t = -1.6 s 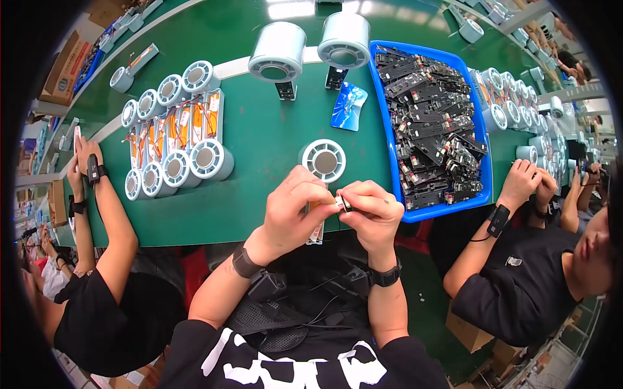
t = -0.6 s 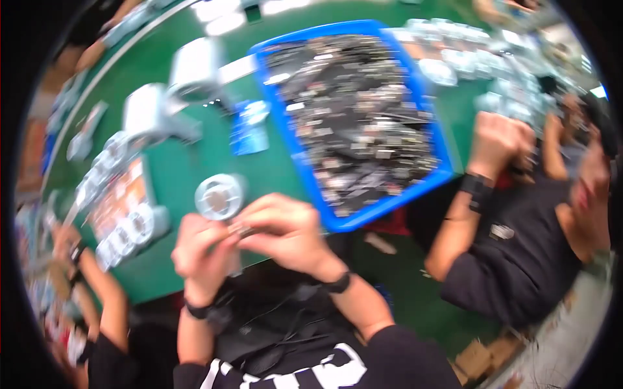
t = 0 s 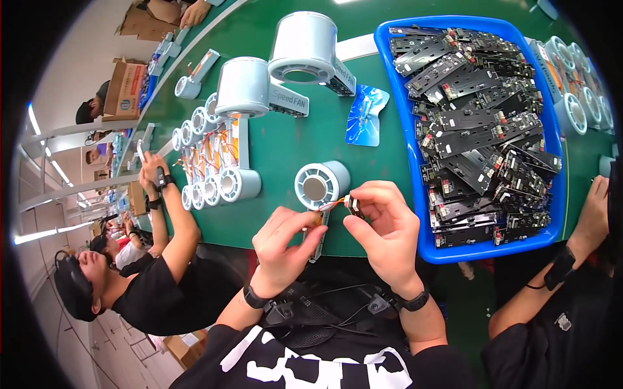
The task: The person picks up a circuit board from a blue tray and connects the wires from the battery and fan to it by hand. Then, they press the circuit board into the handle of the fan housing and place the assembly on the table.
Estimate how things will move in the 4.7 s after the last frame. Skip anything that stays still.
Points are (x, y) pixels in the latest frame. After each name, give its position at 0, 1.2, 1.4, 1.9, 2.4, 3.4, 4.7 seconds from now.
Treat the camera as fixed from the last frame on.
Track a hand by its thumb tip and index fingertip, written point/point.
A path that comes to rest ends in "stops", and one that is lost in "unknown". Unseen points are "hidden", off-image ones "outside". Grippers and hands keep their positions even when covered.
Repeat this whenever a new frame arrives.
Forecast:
black circuit board: (354, 206) (357, 196) (362, 198) (354, 227) (355, 225) (322, 227) (325, 244)
left hand: (320, 226)/(313, 215) (324, 213)/(322, 210) (328, 216)/(327, 213) (336, 222)/(328, 218) (338, 226)/(335, 222) (307, 227)/(308, 222) (297, 240)/(295, 224)
right hand: (345, 220)/(351, 194) (348, 208)/(354, 188) (353, 211)/(363, 189) (345, 238)/(354, 216) (348, 236)/(352, 217) (319, 237)/(321, 215) (313, 247)/(315, 226)

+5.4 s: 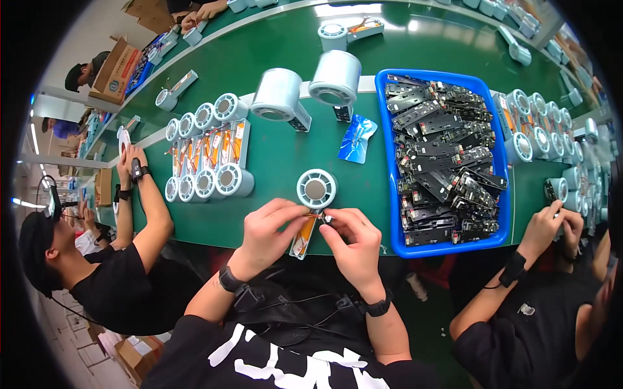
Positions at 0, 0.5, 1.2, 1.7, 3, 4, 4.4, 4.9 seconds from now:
light blue handheld fan housing: (314, 196) (314, 196) (321, 194) (318, 195) (318, 197) (316, 195) (315, 195) (301, 190)
black circuit board: (326, 219) (335, 224) (330, 230) (331, 229) (322, 234) (320, 218) (323, 230) (310, 217)
left hand: (301, 220)/(302, 211) (317, 212)/(317, 207) (316, 212)/(317, 206) (311, 225)/(315, 211) (308, 227)/(315, 207) (309, 235)/(306, 230) (309, 234)/(305, 229) (295, 231)/(298, 225)
right hand: (322, 229)/(325, 213) (332, 227)/(339, 212) (330, 223)/(332, 209) (329, 221)/(333, 209) (325, 228)/(330, 210) (327, 227)/(332, 207) (326, 225)/(333, 206) (313, 222)/(329, 200)

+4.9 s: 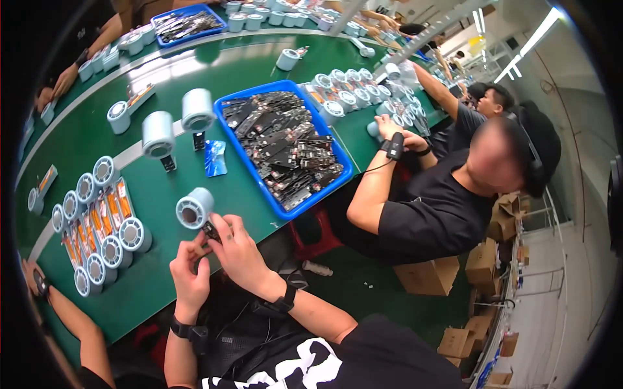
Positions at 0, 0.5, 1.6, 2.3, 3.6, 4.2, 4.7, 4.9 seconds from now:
light blue handheld fan housing: (197, 214) (230, 200) (262, 31) (247, 51) (265, 55) stops
black circuit board: (213, 232) (246, 221) (277, 48) (252, 57) (273, 65) stops
light blue handheld fan housing: (125, 112) (125, 112) (125, 112) (125, 112) (215, 203) (203, 218) stops
black circuit board: hidden hidden hidden hidden hidden hidden (296, 154) (309, 179)
left hand: (205, 259)/(205, 251) (211, 258)/(209, 255) (220, 251)/(206, 264) (240, 246)/(229, 258) (213, 245)/(201, 242) (202, 245)/(196, 249) (195, 242)/(200, 254) (188, 255)/(197, 264)
right hand: (216, 240)/(219, 213) (231, 231)/(228, 210) (239, 55)/(243, 64) (245, 71)/(262, 58) (223, 222)/(236, 216) (279, 157)/(281, 145) (295, 154)/(302, 146) (298, 173)/(312, 173)

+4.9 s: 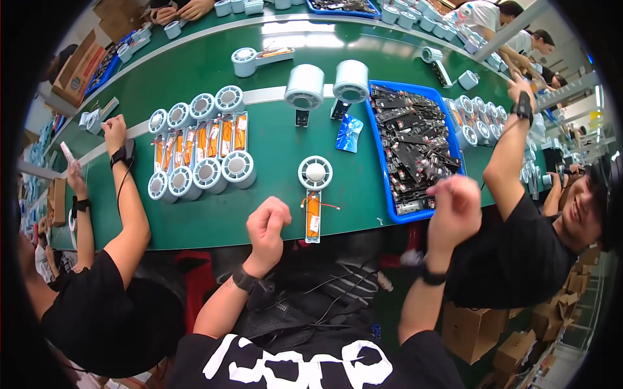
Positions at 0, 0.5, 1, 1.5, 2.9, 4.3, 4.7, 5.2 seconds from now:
black circuit board: (431, 192) (269, 217) (288, 218) (285, 223) (292, 185) (302, 192) (300, 196) (302, 199)
left hand: (282, 211)/(285, 223) (288, 217)/(292, 223) (305, 215)/(290, 216) (302, 215)/(286, 222) (298, 190)/(307, 183) (303, 202)/(310, 181) stops
right hand: (424, 182)/(437, 187) (322, 225)/(324, 216) (314, 215)/(316, 207) (312, 208)/(307, 198) (319, 194)/(321, 188) (316, 197)/(320, 197) stops

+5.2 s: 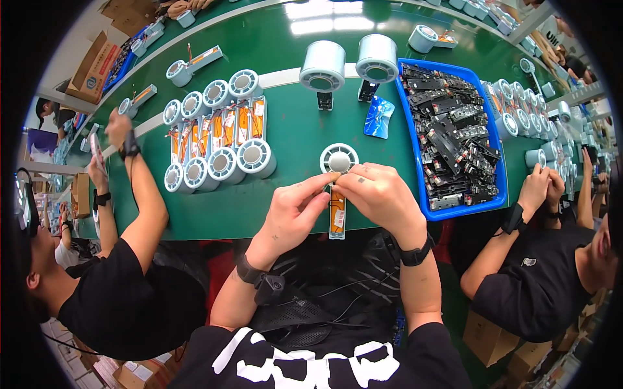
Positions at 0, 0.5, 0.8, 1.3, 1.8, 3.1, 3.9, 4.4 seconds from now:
black circuit board: (326, 189) (331, 185) (322, 183) (375, 191) (383, 197) (370, 197) (373, 199) (372, 203)
left hand: (323, 194)/(335, 174) (326, 193)/(336, 169) (322, 192)/(329, 165) (335, 188)/(348, 168) (358, 198)/(361, 194) (354, 197)/(359, 188) (359, 202)/(361, 190) (361, 206)/(359, 194)
right hand: (338, 190)/(343, 184) (339, 187)/(344, 183) (347, 182)/(350, 180) (365, 184)/(367, 169) (375, 189)/(372, 177) (360, 206)/(368, 190) (362, 210)/(374, 194) (359, 216)/(373, 199)

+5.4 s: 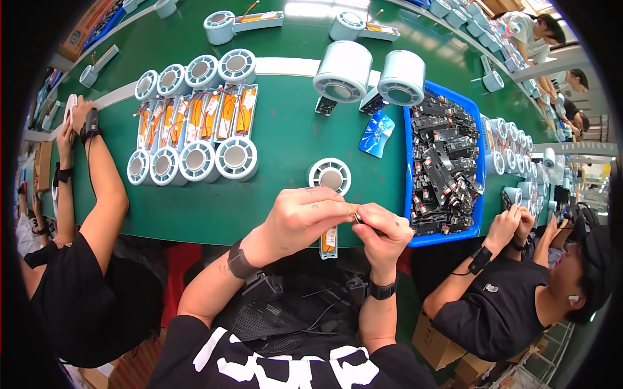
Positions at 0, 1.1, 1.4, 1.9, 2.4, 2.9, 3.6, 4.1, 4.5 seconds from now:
black circuit board: (357, 218) (348, 189) (342, 194) (350, 211) (345, 211) stops
left hand: (347, 218)/(350, 207) (300, 203)/(306, 194) (305, 203)/(306, 199) (324, 210)/(328, 204) (325, 207)/(326, 202) (324, 209)/(331, 205) (330, 210)/(327, 206) (329, 209)/(328, 205) (331, 214)/(328, 208)
right hand: (348, 223)/(358, 210) (341, 199)/(346, 184) (342, 203)/(347, 187) (339, 220)/(352, 202) (332, 221)/(346, 205) (334, 219)/(347, 206) (336, 220)/(351, 207) (335, 223)/(346, 208) (337, 223)/(344, 209)

